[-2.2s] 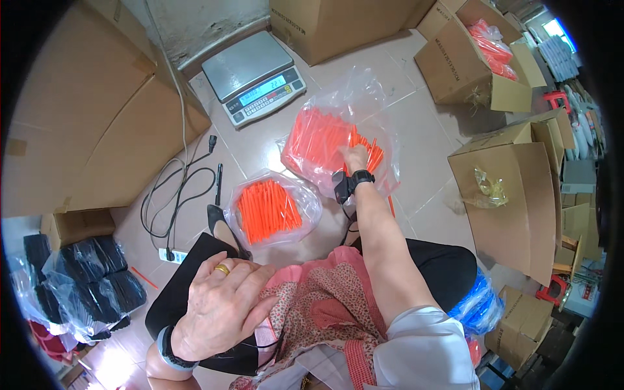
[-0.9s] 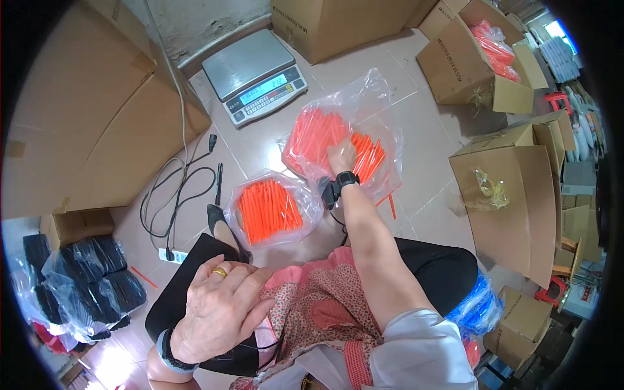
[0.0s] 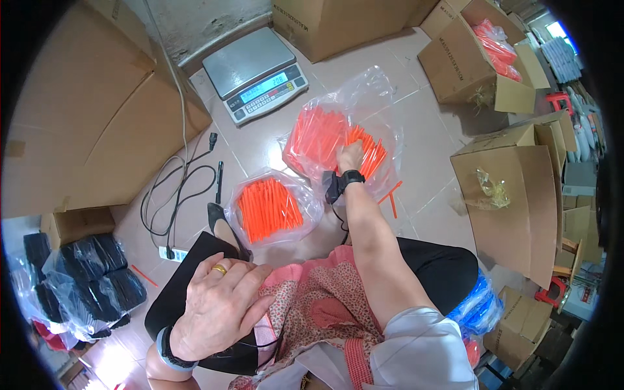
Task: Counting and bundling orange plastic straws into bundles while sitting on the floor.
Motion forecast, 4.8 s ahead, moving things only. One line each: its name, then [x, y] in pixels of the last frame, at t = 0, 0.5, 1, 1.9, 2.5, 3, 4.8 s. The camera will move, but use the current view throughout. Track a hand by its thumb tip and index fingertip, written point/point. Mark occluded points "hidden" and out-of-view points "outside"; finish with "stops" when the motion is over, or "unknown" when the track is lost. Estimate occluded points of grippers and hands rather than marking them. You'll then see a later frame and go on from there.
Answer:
bundle of orange straws: [352, 145] [362, 146] [349, 146] [278, 278] [298, 314] [286, 305] [284, 322]
left hand: [270, 300]/[265, 269] [267, 301]/[264, 270] [268, 302]/[263, 270] [298, 310]/[271, 245] [317, 333]/[318, 315] [305, 323]/[302, 304] [305, 333]/[296, 313]
right hand: [342, 148]/[354, 145] [347, 145]/[347, 151] [339, 147]/[347, 148] [264, 292]/[253, 270] [353, 156]/[350, 160] [329, 149]/[335, 151] [309, 313]/[299, 303]

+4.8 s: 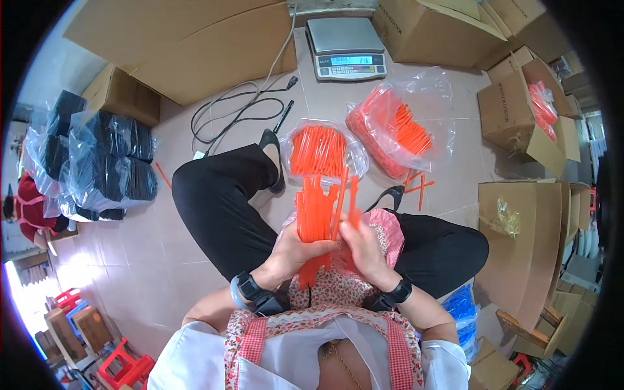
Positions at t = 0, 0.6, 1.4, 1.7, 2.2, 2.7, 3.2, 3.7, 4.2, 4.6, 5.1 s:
bundle of orange straws: [316, 226] [313, 234] [308, 234] [321, 237] [314, 238] [317, 237] [325, 235] [337, 232] [354, 228] [329, 236] [346, 229]
left hand: [333, 242]/[331, 220] [328, 250]/[332, 236] [324, 246]/[328, 237] [331, 251]/[336, 244] [320, 254]/[329, 239] [325, 248]/[331, 240] [323, 251]/[329, 244] [321, 249]/[327, 249] [322, 247]/[326, 244] [326, 250]/[331, 250] [324, 253]/[335, 260]
right hand: [344, 223]/[335, 215] [364, 209]/[360, 214] [361, 206]/[359, 205] [333, 223]/[335, 226] [338, 222]/[340, 216] [329, 230]/[328, 227] [335, 220]/[334, 209] [352, 214]/[352, 194] [351, 211]/[353, 197] [317, 234]/[320, 203] [338, 227]/[337, 204]

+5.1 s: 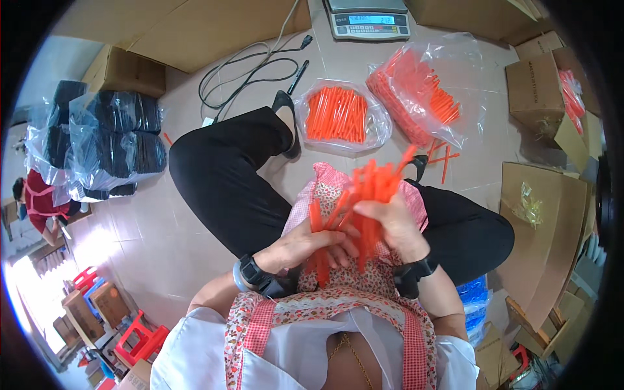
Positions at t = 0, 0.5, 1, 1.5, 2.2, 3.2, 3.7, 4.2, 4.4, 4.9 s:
bundle of orange straws: [369, 205] [379, 204] [351, 211] [364, 202] [350, 164] [336, 126] [332, 129] [310, 122] [325, 121] [346, 124]
few loose orange straws: [444, 159] [444, 159] [444, 159] [444, 159] [448, 166] [440, 167] [438, 167] [425, 164] [439, 172] [439, 172]
left hand: [343, 232]/[354, 239] [348, 233]/[354, 235] [365, 237]/[364, 209] [374, 229]/[377, 210] [362, 175]/[364, 173] [341, 135]/[341, 136] [337, 136]/[337, 136] [335, 133]/[333, 132] [340, 133]/[334, 129] [353, 132]/[343, 126]
right hand: [360, 204]/[359, 176] [358, 202]/[363, 174] [346, 200]/[356, 178] [397, 158]/[370, 157] [447, 177]/[448, 180] [440, 166]/[438, 169] [438, 164]/[437, 165] [432, 157]/[435, 157] [403, 162]/[405, 162] [380, 127]/[387, 114]

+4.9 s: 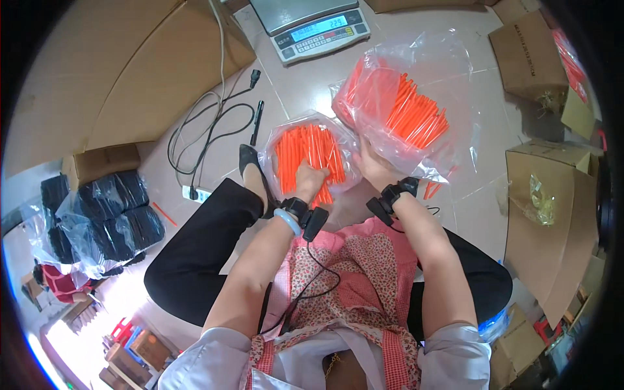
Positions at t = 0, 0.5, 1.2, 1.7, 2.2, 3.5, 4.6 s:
left hand: [324, 171]/[313, 165] [326, 160]/[305, 152] [312, 160]/[300, 155] [301, 159]/[292, 149] [290, 153]/[284, 149] [315, 319]/[326, 299] [320, 290]/[327, 267]
right hand: [350, 160]/[356, 141] [349, 156]/[356, 141] [329, 171]/[333, 160] [319, 176]/[325, 180] [320, 178]/[325, 179] [401, 108]/[400, 115] [372, 96]/[378, 108]

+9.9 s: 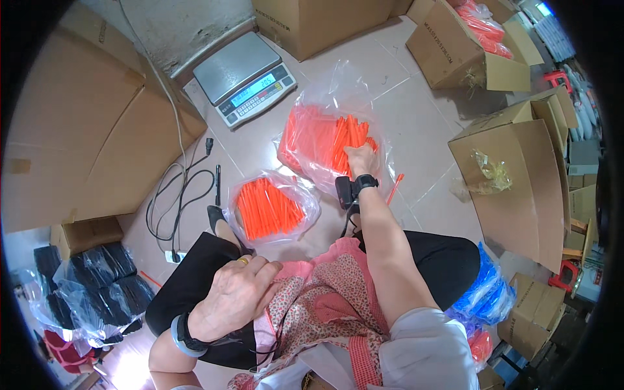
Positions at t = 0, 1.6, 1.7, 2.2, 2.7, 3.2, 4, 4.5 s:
bundle of orange straws: [355, 142] [351, 138] [358, 138] [345, 132] [346, 133] [374, 122] [278, 312] [281, 320]
left hand: [275, 289]/[276, 269] [275, 289]/[275, 268] [275, 290]/[275, 270] [274, 290]/[275, 271] [274, 291]/[274, 271] [275, 285]/[270, 261] [293, 324]/[286, 307] [298, 327]/[292, 307]
right hand: [352, 150]/[360, 150] [341, 145]/[353, 145] [343, 144]/[349, 144] [337, 138]/[350, 138] [339, 139]/[353, 136] [353, 134]/[354, 121] [295, 336]/[290, 320] [285, 320]/[289, 298]

